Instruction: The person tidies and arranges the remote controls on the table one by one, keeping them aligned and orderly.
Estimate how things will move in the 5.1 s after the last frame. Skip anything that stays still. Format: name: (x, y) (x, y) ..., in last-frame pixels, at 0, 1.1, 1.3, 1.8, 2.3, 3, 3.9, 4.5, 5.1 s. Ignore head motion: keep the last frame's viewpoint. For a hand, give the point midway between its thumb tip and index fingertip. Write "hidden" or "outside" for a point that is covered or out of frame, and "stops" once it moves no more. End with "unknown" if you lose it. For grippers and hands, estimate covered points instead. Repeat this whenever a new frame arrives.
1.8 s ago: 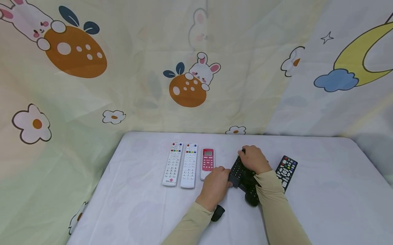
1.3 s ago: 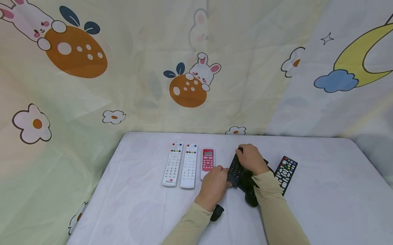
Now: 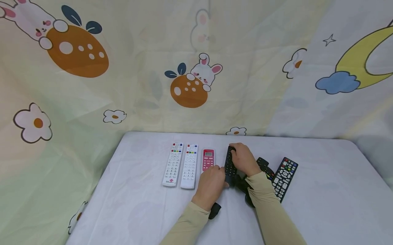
left hand: (227, 180) (226, 180) (225, 180) (225, 180) (225, 180) (229, 177) (240, 180) (246, 183) (247, 188)
right hand: (233, 147) (224, 147) (222, 147) (223, 148) (223, 148) (234, 146) (255, 150) (261, 152) (262, 157)

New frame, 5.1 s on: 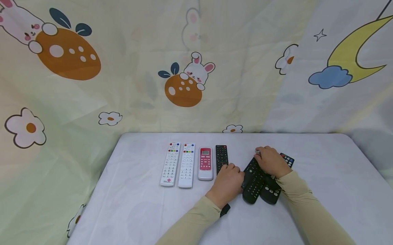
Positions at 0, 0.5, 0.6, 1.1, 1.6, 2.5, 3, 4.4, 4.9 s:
slim black remote with green center button: (250, 171) (251, 171) (251, 171) (252, 170) (249, 168) (245, 165) (242, 164) (237, 163) (237, 163)
right hand: (258, 154) (260, 156) (260, 156) (258, 154) (254, 150) (245, 145) (241, 145) (235, 145) (235, 144)

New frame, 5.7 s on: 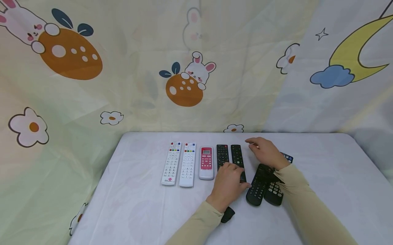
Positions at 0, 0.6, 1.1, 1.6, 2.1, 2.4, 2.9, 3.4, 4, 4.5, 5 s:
black remote with rounded ends: (259, 185) (259, 185) (259, 185) (259, 185) (259, 184) (259, 184) (259, 184) (258, 184) (258, 181) (258, 178) (258, 176)
left hand: (249, 179) (253, 180) (255, 186) (256, 191) (256, 194) (255, 199) (254, 200) (252, 199) (254, 196) (255, 194) (256, 192)
right hand: (250, 143) (263, 148) (263, 155) (266, 157) (264, 161) (263, 162) (264, 165) (261, 165) (261, 160) (260, 158) (259, 155)

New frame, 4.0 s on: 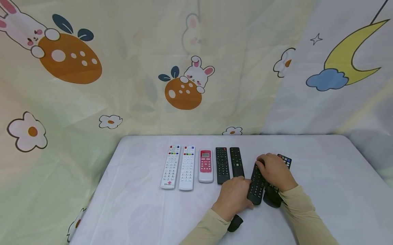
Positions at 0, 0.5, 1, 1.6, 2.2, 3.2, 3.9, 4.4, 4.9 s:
black remote with rounded ends: (257, 183) (257, 180) (257, 178) (258, 172) (256, 168) (253, 165) stops
left hand: (254, 197) (255, 196) (256, 194) (257, 187) (257, 183) (256, 179) stops
right hand: (260, 162) (259, 160) (258, 157) (258, 150) (254, 147) (249, 146) stops

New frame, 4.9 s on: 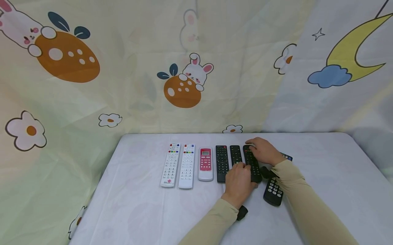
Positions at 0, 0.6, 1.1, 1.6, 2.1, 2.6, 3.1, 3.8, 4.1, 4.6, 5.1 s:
left hand: (255, 177) (259, 179) (264, 183) (269, 187) (271, 190) (273, 194) (272, 198) stops
right hand: (250, 145) (261, 144) (272, 146) (282, 150) (283, 151) (285, 153) (284, 154) stops

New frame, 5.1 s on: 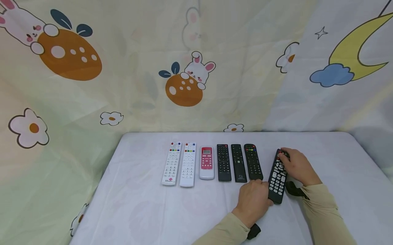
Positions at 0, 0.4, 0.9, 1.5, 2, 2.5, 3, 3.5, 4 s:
large black remote with white buttons: (279, 176) (279, 174) (279, 171) (276, 167) (276, 164) (274, 164) (272, 162) stops
left hand: (272, 197) (273, 196) (274, 193) (273, 188) (275, 186) (275, 185) stops
right hand: (284, 151) (283, 150) (280, 146) (278, 142) (275, 140) (272, 139) (269, 138) stops

